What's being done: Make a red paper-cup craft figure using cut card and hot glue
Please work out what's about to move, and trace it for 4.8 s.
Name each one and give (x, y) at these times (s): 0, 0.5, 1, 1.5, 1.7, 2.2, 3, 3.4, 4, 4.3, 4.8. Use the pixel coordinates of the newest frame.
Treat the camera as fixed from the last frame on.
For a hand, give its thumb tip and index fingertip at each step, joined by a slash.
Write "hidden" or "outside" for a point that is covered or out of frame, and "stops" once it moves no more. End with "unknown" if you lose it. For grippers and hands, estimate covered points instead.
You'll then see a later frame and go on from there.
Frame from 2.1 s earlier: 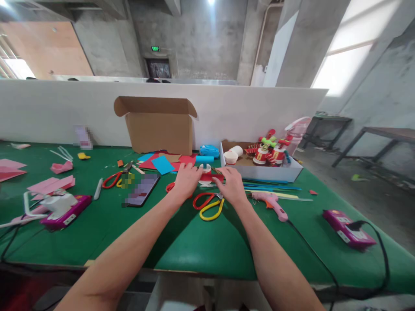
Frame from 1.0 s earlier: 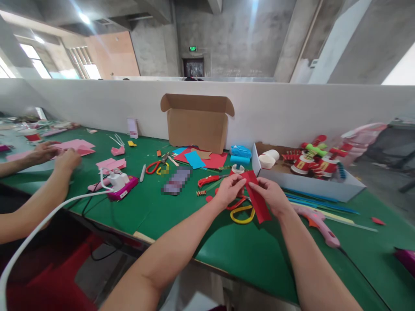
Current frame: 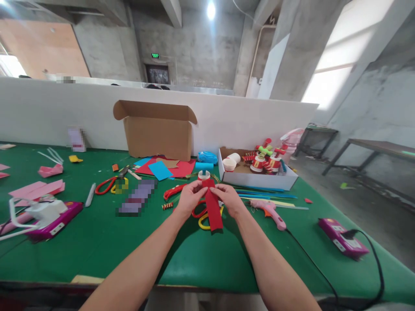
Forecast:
right hand: (209, 188)/(209, 191) (210, 187)/(211, 191) (215, 179)/(212, 189) (211, 186)/(210, 190) (211, 184)/(211, 189) (209, 186)/(210, 191) (208, 185)/(210, 191) (208, 186)/(211, 192) (207, 188)/(210, 189) stops

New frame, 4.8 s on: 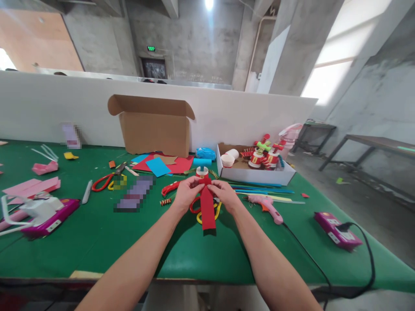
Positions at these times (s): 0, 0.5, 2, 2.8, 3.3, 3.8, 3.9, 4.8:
red card strip: (207, 205) (215, 206) (212, 198) (210, 200) (209, 199) (208, 200) (208, 201) (213, 193)

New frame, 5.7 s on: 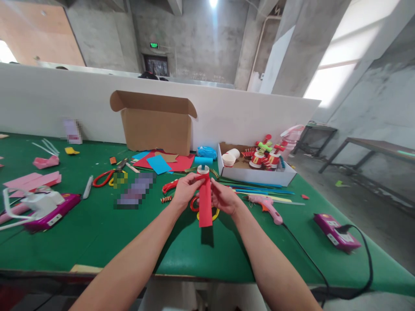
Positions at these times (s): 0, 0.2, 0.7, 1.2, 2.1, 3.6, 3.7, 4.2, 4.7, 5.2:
red card strip: (206, 200) (210, 201) (212, 195) (212, 195) (209, 192) (242, 177) (239, 181) (235, 182) (233, 187) (233, 187)
scissors with yellow and red handles: (206, 207) (206, 207) (206, 207) (206, 207) (206, 207) (208, 182) (207, 181) (205, 189) stops
left hand: (207, 178)/(206, 179) (207, 179)/(206, 179) (205, 177)/(203, 179) (205, 177)/(202, 178) (206, 180)/(202, 180) (202, 190)/(204, 178) (205, 191)/(205, 178) (200, 195)/(204, 187) (203, 196)/(207, 186) (203, 197)/(208, 190)
right hand: (210, 179)/(198, 186) (211, 179)/(197, 187) (204, 184)/(202, 191) (210, 178)/(199, 189) (203, 183)/(203, 186) (242, 165)/(241, 168) (238, 168)/(237, 170) (232, 171)/(230, 174) (225, 176)/(222, 179) (225, 176)/(222, 179)

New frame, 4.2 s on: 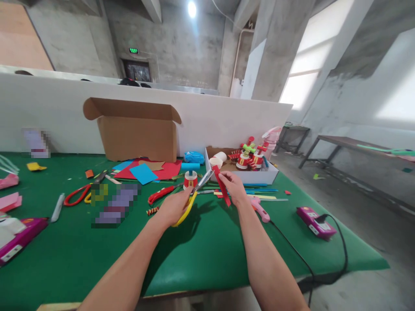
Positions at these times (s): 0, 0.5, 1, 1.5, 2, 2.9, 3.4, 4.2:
red card strip: (222, 185) (220, 190) (220, 190) (217, 193) (220, 184) (224, 187) stops
scissors with yellow and red handles: (193, 195) (195, 197) (196, 197) (185, 185) (172, 181) (170, 180) (174, 182) (183, 184)
left hand: (189, 202)/(193, 193) (192, 202)/(196, 191) (192, 203)/(197, 196) (193, 189)/(192, 184) (182, 181)/(180, 173) (180, 180)/(178, 173) (183, 183)/(182, 175) (189, 190)/(188, 177)
right hand: (219, 174)/(217, 177) (212, 180)/(210, 182) (213, 180)/(210, 183) (218, 176)/(219, 176) (230, 176)/(230, 174) (187, 199)/(184, 200) (186, 203)/(184, 202) (194, 183)/(194, 184)

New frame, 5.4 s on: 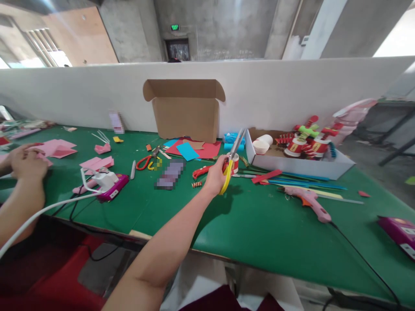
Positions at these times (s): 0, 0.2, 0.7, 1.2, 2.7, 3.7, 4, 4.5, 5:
scissors with yellow and red handles: (230, 163) (230, 164) (229, 164) (223, 163) (224, 166) (227, 168) (234, 174) (245, 184) (238, 185)
small red card piece: hidden hidden hidden hidden (239, 169) (240, 169) (266, 162) (268, 161) (261, 162)
left hand: (230, 172)/(231, 159) (231, 172)/(232, 158) (230, 172)/(232, 158) (233, 171)/(230, 159) (237, 170)/(232, 161) (241, 173)/(234, 161) (238, 178)/(239, 170) (240, 185)/(242, 177) (235, 188)/(239, 176)

